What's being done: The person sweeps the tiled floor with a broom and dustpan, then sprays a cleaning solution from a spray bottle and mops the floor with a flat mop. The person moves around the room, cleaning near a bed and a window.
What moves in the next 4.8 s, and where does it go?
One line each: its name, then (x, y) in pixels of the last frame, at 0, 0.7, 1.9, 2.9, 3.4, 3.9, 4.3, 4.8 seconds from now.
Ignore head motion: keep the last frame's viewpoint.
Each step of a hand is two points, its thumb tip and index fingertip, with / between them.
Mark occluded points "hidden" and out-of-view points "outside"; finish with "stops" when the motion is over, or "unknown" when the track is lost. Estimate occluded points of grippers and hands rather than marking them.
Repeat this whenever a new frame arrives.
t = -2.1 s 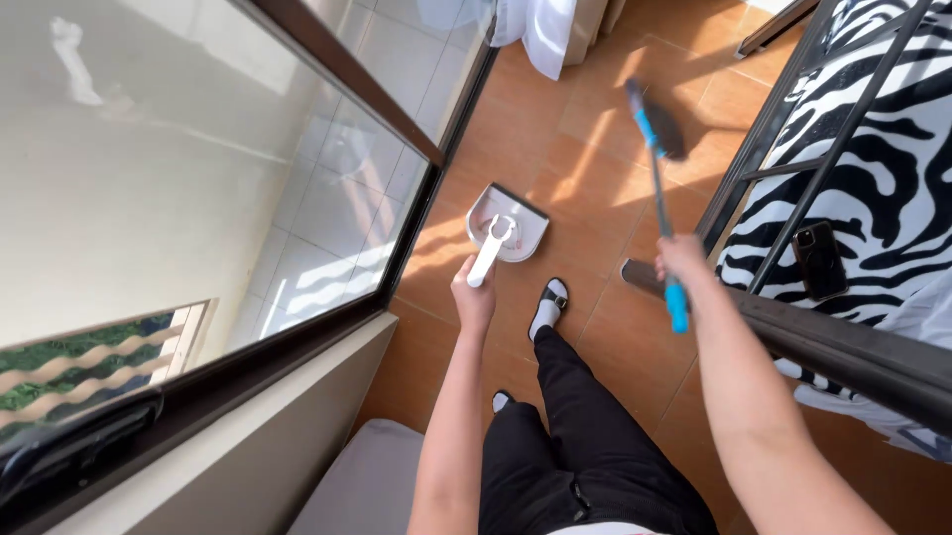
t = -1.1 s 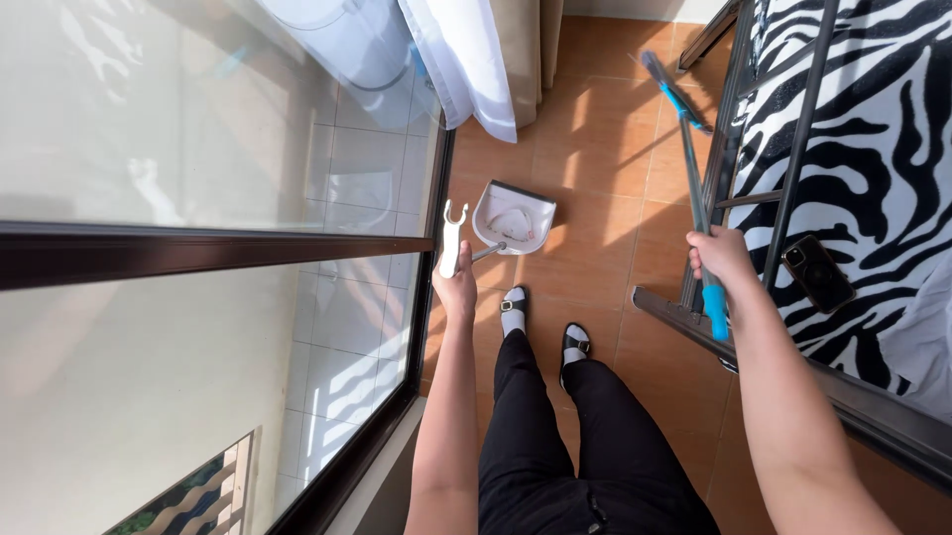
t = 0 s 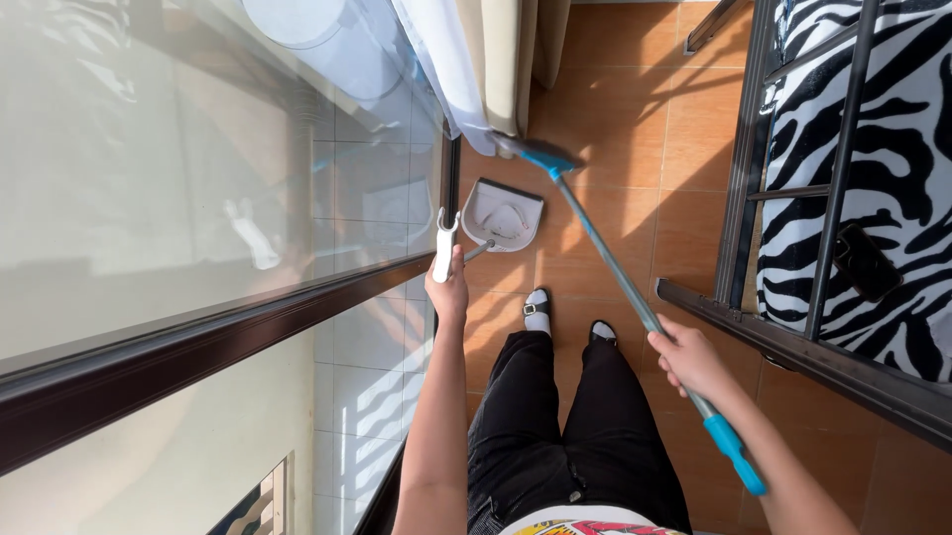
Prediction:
teal and gray broom: (607, 256) (582, 299) (714, 320) outside outside outside outside outside
white long-handled dustpan: (498, 220) (499, 233) (604, 258) (643, 433) (685, 503) (685, 510) (695, 523) outside
left hand: (458, 247)/(459, 258) (469, 256)/(467, 267) (565, 259)/(553, 260) (607, 397)/(594, 395) (670, 508)/(668, 495) (659, 494)/(647, 483) (680, 508)/(667, 494) outside
right hand: (649, 336)/(651, 312) (622, 369)/(619, 345) (704, 388)/(705, 372) outside outside outside outside outside

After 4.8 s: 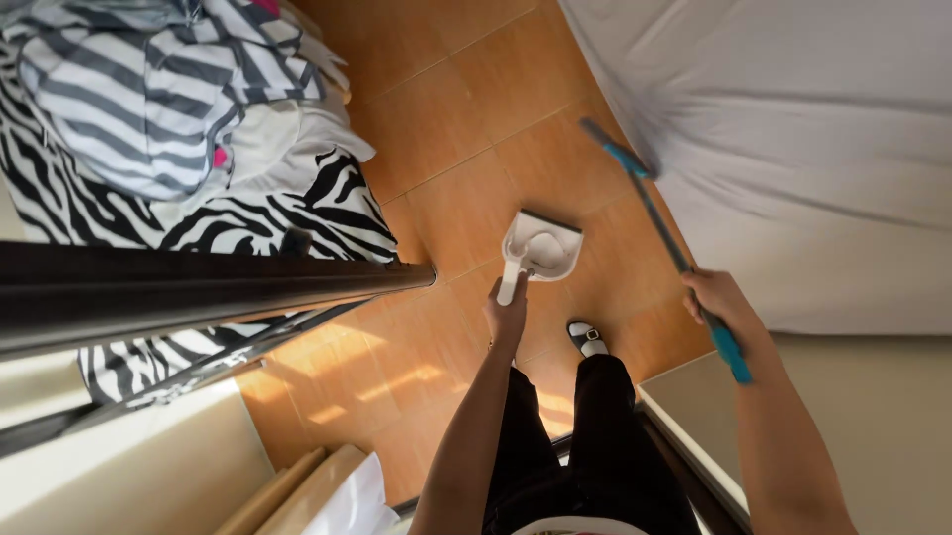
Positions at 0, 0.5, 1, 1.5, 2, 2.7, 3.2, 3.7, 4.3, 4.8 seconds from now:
teal and gray broom: (663, 235) (606, 314) (675, 337) (639, 368) (660, 364) (643, 284) (576, 119) (575, 47) (585, 12) outside
white long-handled dustpan: (538, 250) (561, 258) (594, 286) (614, 293) (647, 299) (558, 264) (511, 145) (503, 62) (493, 62) outside
left hand: (524, 275)/(522, 280) (562, 279)/(560, 281) (587, 297)/(581, 301) (603, 297)/(599, 296) (642, 307)/(635, 305) (538, 252)/(536, 255) (501, 151)/(502, 159) (510, 66)/(504, 74) (461, 70)/(466, 82) outside
right hand: (685, 274)/(678, 282) (628, 372)/(619, 369) (666, 375)/(656, 377) (637, 445)/(642, 435) (638, 409)/(630, 416) (643, 367)/(648, 346) (594, 171)/(591, 167) (593, 81)/(597, 89) (642, 36)/(639, 37) outside

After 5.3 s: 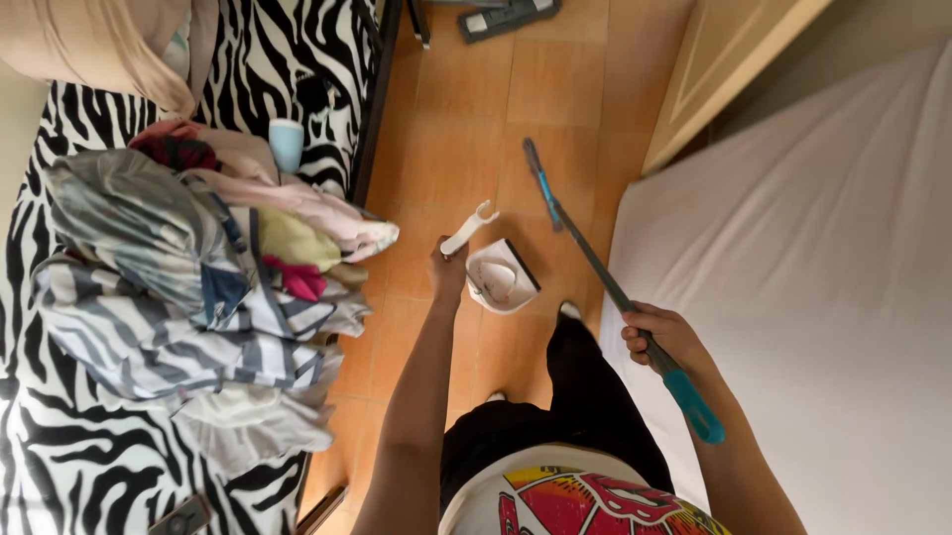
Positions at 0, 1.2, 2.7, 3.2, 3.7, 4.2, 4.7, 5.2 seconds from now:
teal and gray broom: (598, 270) outside outside outside outside outside outside outside
white long-handled dustpan: (498, 276) outside outside outside outside outside outside outside
left hand: (467, 244)/(461, 247) outside outside outside outside outside outside outside
right hand: (627, 314)/(617, 310) outside outside outside outside outside outside outside

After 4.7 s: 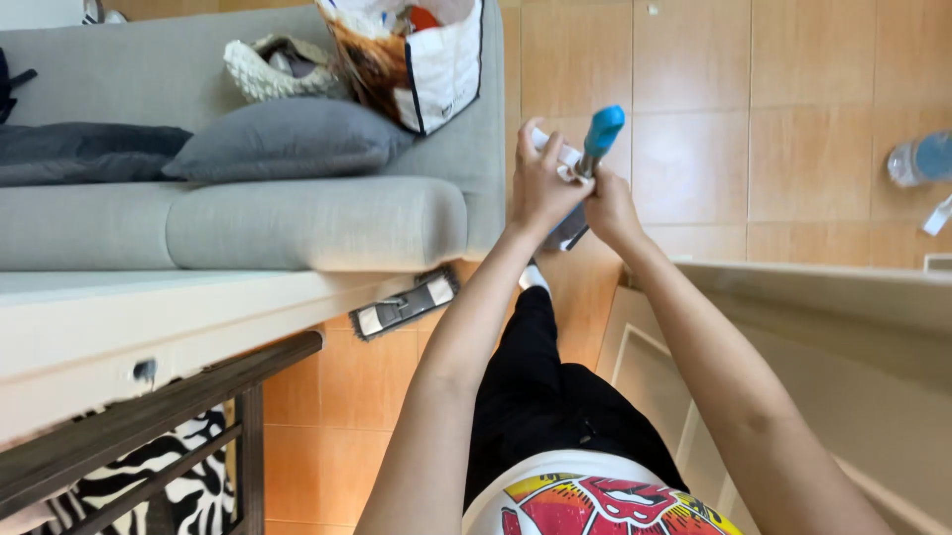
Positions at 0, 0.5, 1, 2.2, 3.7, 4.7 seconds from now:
teal and gray broom: (586, 165) (526, 81) (552, 51) (562, 60) hidden hidden
white long-handled dustpan: (568, 220) (528, 135) (540, 110) (517, 151) hidden hidden
gray flat mop: (403, 303) (403, 303) (403, 303) (403, 303) (389, 315) (428, 326)
left hand: (589, 173)/(565, 138) (533, 93)/(516, 61) (526, 85)/(532, 36) (466, 209)/(437, 196) (352, 336)/(347, 334) (340, 329)/(330, 338)
right hand: (592, 186)/(579, 168) (535, 112)/(525, 98) (545, 88)/(541, 41) (496, 200)/(487, 188) (360, 320)/(359, 310) (393, 324)/(383, 321)

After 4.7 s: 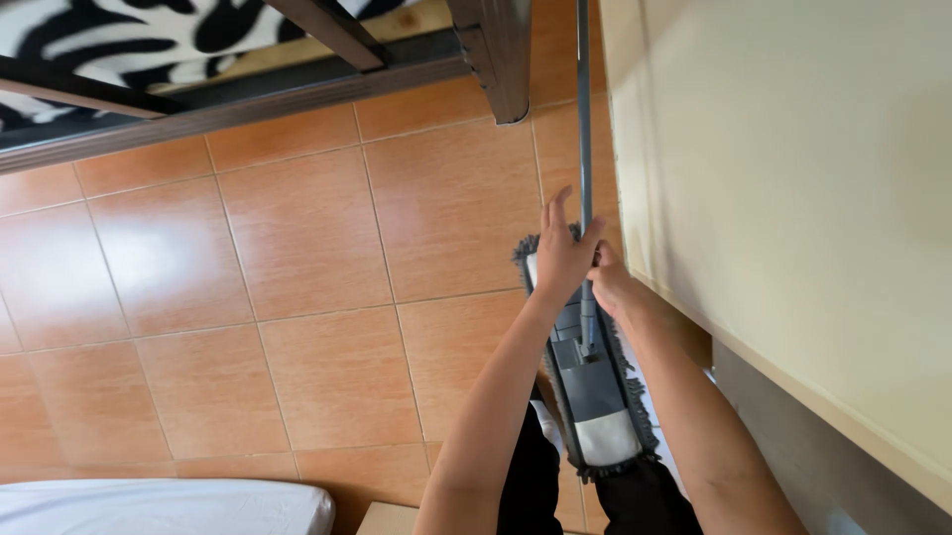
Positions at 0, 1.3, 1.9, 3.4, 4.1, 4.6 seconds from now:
gray flat mop: (588, 334) hidden hidden outside outside hidden

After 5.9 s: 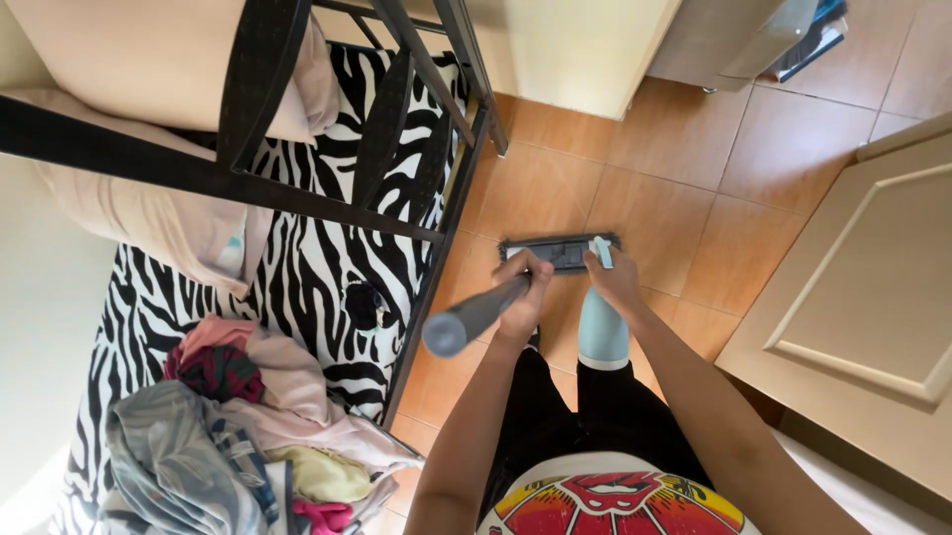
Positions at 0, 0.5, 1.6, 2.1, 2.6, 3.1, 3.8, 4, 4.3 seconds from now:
gray flat mop: (528, 276) (525, 274) (574, 271) (568, 242) (660, 272) (631, 275) (579, 308) (594, 324) (665, 414)
light blue spray bottle: (602, 318) (596, 335) (634, 205) (580, 179) (539, 223) (552, 285) (502, 300) (518, 315) (574, 317)
left hand: (552, 257)/(537, 279) (539, 246)/(528, 272) (622, 289)/(617, 210) (607, 242)/(626, 207) (542, 194)/(554, 190) (571, 253)/(582, 248) (493, 260)/(473, 217) (520, 256)/(522, 231) (603, 275)/(595, 251)
right hand: (586, 251)/(592, 254) (583, 272)/(593, 278) (628, 217)/(647, 194) (645, 280)/(629, 241) (739, 234)/(743, 275) (692, 244)/(700, 279) (619, 292)/(629, 331) (662, 323)/(657, 367) (780, 466)/(759, 511)

